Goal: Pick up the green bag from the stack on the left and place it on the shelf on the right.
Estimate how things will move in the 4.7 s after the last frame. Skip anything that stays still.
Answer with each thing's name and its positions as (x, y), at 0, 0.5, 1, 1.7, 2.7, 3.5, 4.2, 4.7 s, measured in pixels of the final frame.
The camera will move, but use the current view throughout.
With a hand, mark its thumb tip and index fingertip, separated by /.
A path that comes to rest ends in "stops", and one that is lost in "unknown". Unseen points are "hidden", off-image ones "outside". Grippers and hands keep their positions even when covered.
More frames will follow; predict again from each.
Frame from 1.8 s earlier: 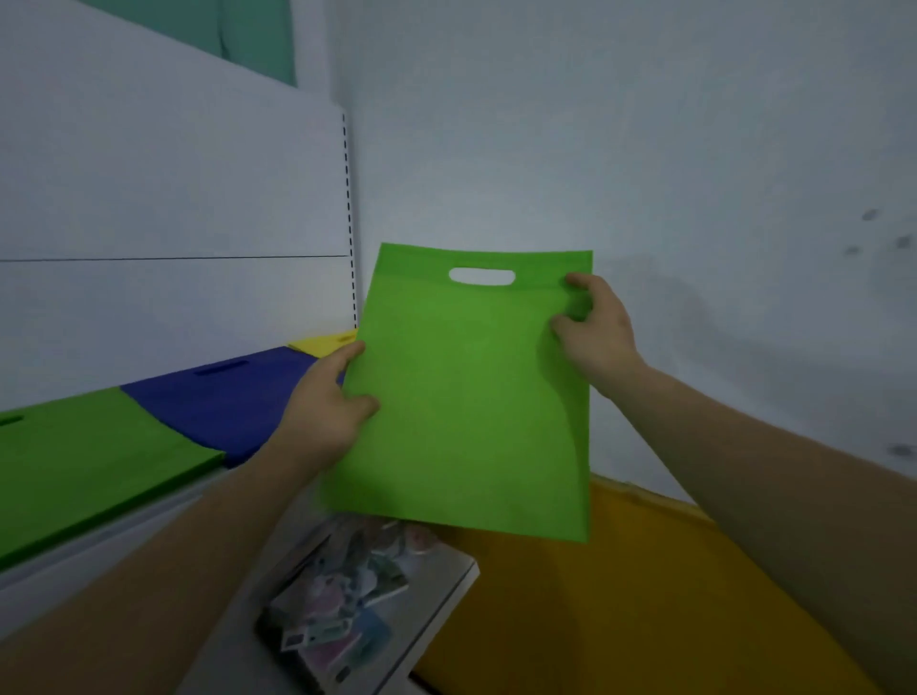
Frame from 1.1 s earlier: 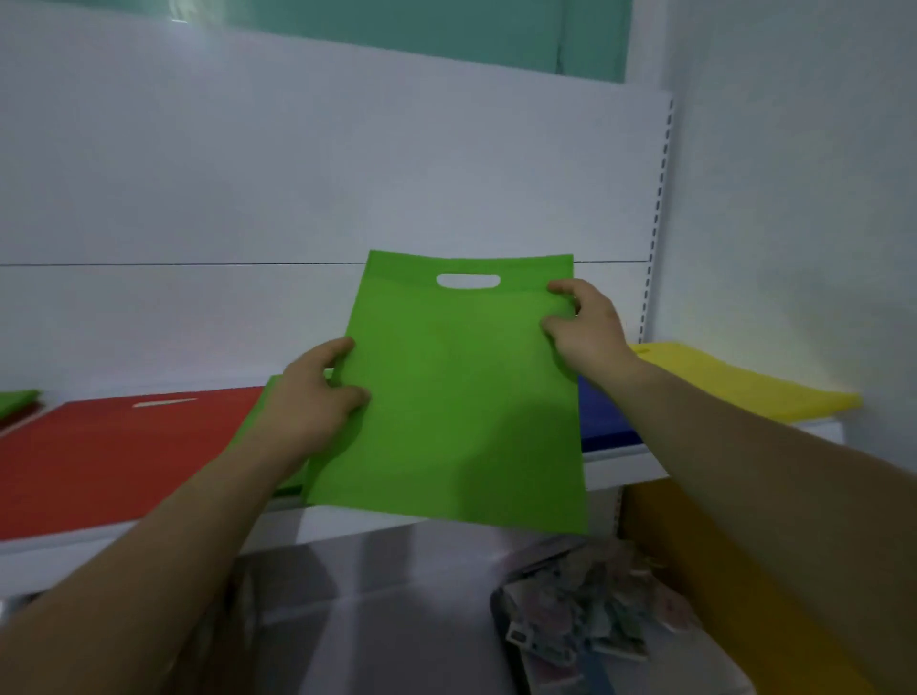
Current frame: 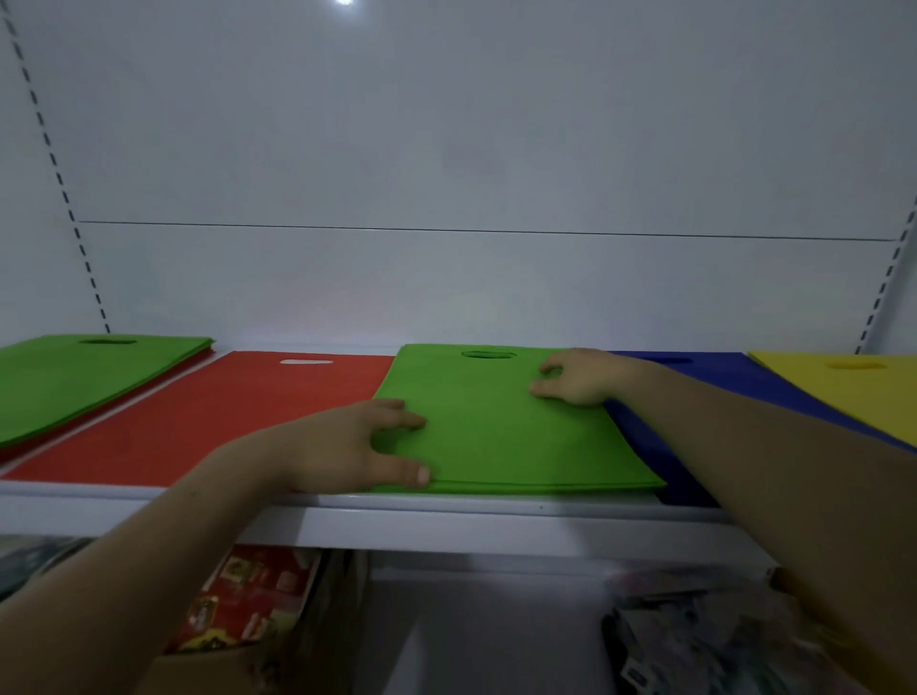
green bag with cut-out handle: (490, 410) (484, 411) (489, 413) (446, 383) stops
green bag with cut-out handle: (69, 377) (69, 377) (69, 377) (69, 377) (69, 377) (68, 400) (62, 385) (24, 338)
left hand: (431, 479)/(430, 415) (426, 509)/(426, 422) (450, 480)/(421, 401) (233, 447)/(221, 385) outside outside outside outside
right hand: (527, 383)/(541, 364) (522, 387)/(540, 370) (519, 371)/(537, 348) (368, 355)/(397, 324) (27, 358)/(97, 326) (79, 362)/(155, 339) (103, 338)/(114, 283) (69, 299)/(66, 259)

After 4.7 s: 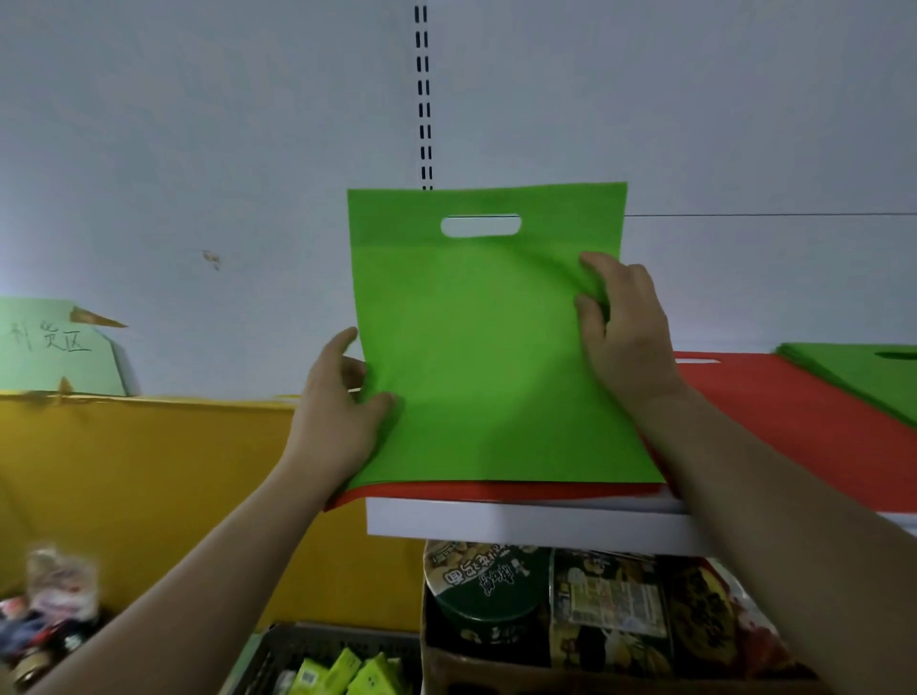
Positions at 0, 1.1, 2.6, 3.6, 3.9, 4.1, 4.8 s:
green bag with cut-out handle: (490, 341) (471, 290) hidden outside outside (906, 399) (880, 410)
left hand: (392, 392)/(357, 324) (356, 373)/(329, 291) unknown
right hand: (587, 300)/(588, 257) (563, 254)/(595, 168) unknown

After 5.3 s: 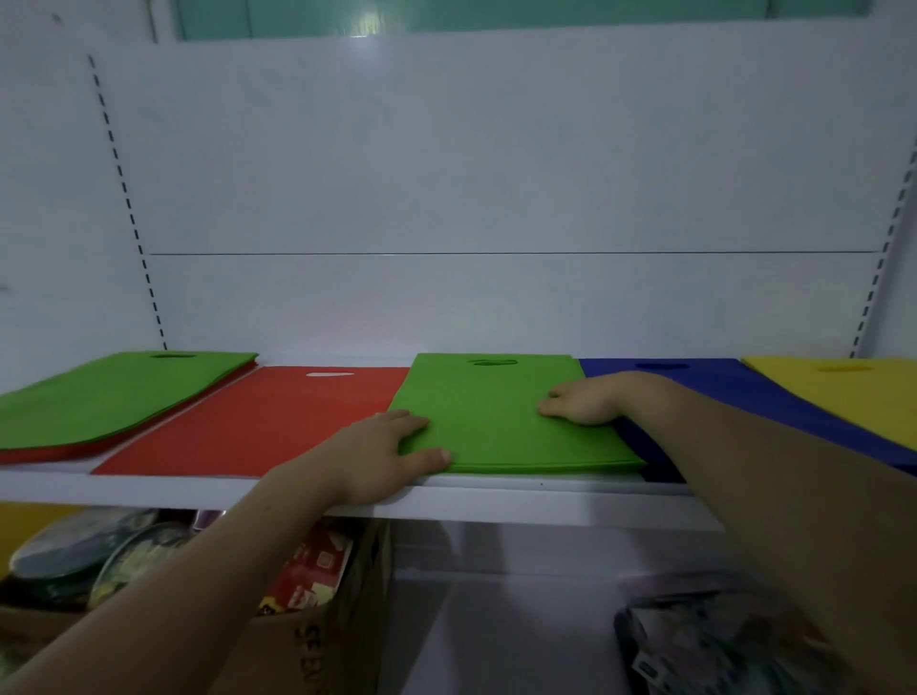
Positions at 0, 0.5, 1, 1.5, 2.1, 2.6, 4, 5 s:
green bag with cut-out handle: (502, 410) (502, 410) (474, 390) stops
green bag with cut-out handle: (112, 394) (112, 394) (112, 394) (112, 394) (112, 394) (26, 397) outside (161, 413)
left hand: (458, 458)/(429, 414) (464, 461)/(428, 407) (281, 450)/(269, 391) outside outside (23, 402)/(42, 384) outside outside/(23, 361)
right hand: (535, 405)/(551, 402) (534, 398)/(551, 391) (376, 374)/(403, 347) (104, 400)/(164, 366) (147, 370)/(202, 351) (168, 370)/(227, 364) (117, 288)/(116, 249) (170, 363)/(143, 257)

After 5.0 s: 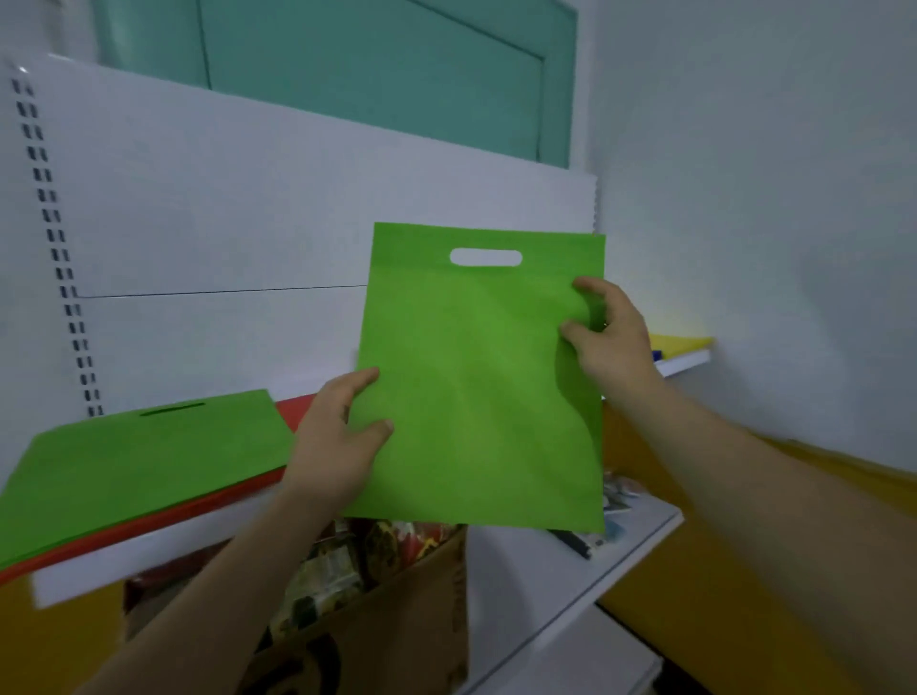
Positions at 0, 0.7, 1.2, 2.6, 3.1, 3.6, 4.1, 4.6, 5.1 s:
green bag with cut-out handle: (480, 375) (696, 389) (588, 350) (498, 379) (481, 386) (464, 376) stops
red bag with cut-out handle: (295, 410) (295, 410) (295, 410) (295, 410) (326, 430) (390, 413) stops
left hand: (389, 420)/(379, 364) (628, 411)/(620, 372) (553, 368)/(541, 335) (527, 396)/(490, 371) (471, 405)/(434, 396) (480, 394)/(436, 382) (413, 437)/(352, 419) (214, 524)/(141, 499) (102, 479)/(44, 464)
right hand: (565, 326)/(572, 281) (787, 349)/(793, 314) (645, 319)/(646, 294) (510, 358)/(503, 354) (492, 373)/(483, 370) (462, 363)/(447, 355) (386, 395)/(369, 377) (266, 439)/(264, 407) (219, 407)/(250, 390)

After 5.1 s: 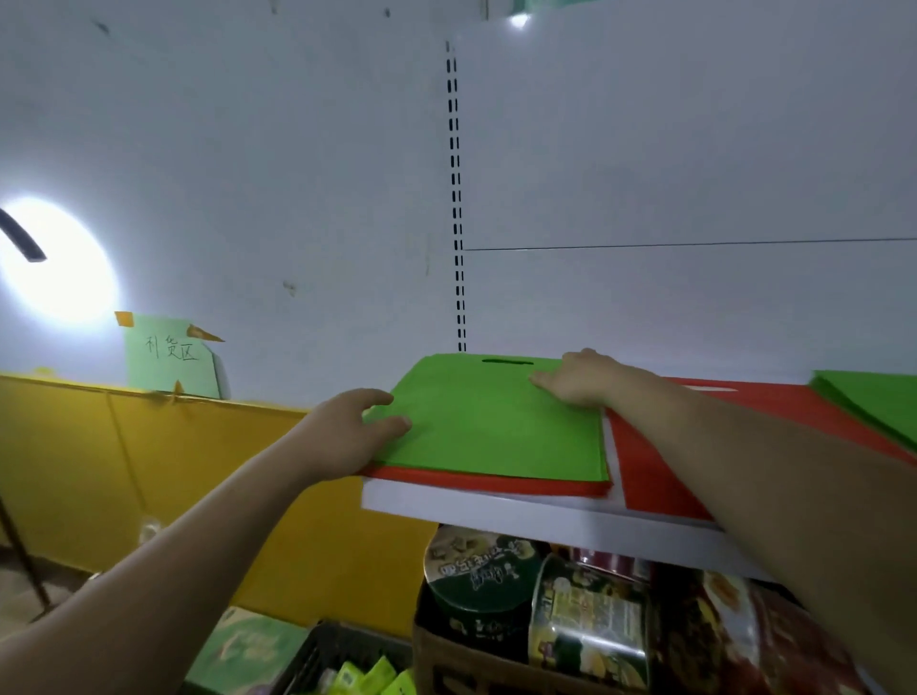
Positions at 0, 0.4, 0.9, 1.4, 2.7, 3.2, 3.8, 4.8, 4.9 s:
green bag with cut-out handle: (490, 416) (491, 411) (483, 384) (466, 349) hidden hidden outside outside outside
left hand: (411, 416)/(390, 387) (419, 430)/(398, 401) (404, 429)/(387, 385) (341, 406)/(349, 361) outside outside outside outside outside
right hand: (529, 373)/(567, 361) (533, 371)/(555, 368) (540, 356)/(564, 300) (547, 304)/(574, 225) unknown

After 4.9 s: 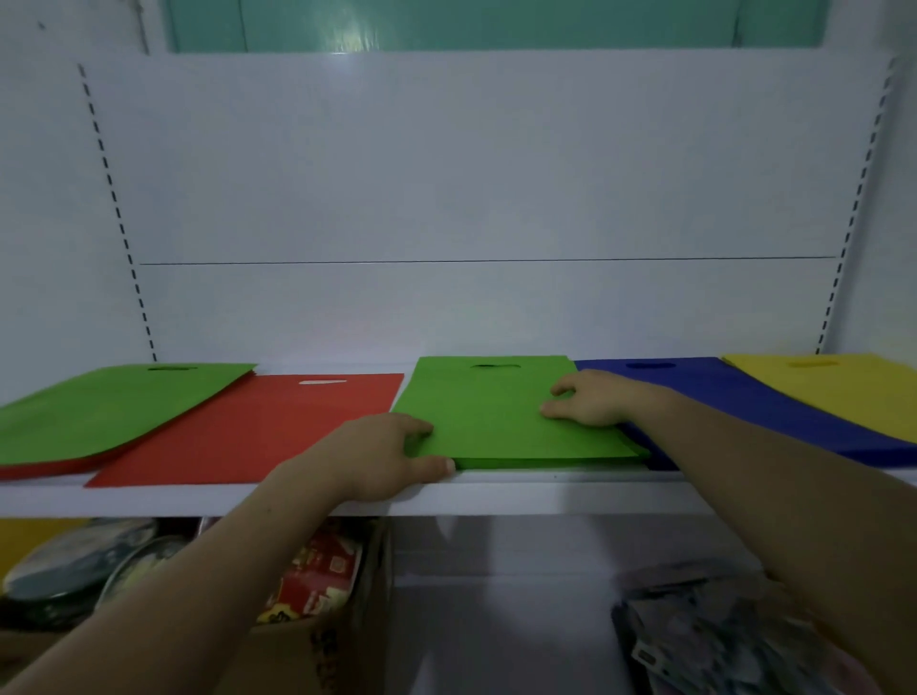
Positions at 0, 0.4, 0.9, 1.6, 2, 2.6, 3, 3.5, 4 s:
green bag with cut-out handle: (502, 410) (501, 407) (504, 407) (518, 389) stops
green bag with cut-out handle: (107, 408) (107, 408) (107, 408) (107, 408) (107, 408) (107, 408) (53, 413) (10, 373) outside
left hand: (460, 465)/(436, 417) (459, 459)/(435, 415) (469, 457)/(439, 412) (92, 487)/(98, 425) outside outside outside outside outside
right hand: (538, 405)/(552, 386) (540, 404)/(553, 397) (540, 400)/(553, 398) (258, 392)/(298, 365) (90, 413)/(151, 379) (166, 374)/(227, 364) (175, 383)/(216, 376) (145, 340)/(175, 299) (139, 331)/(153, 295)

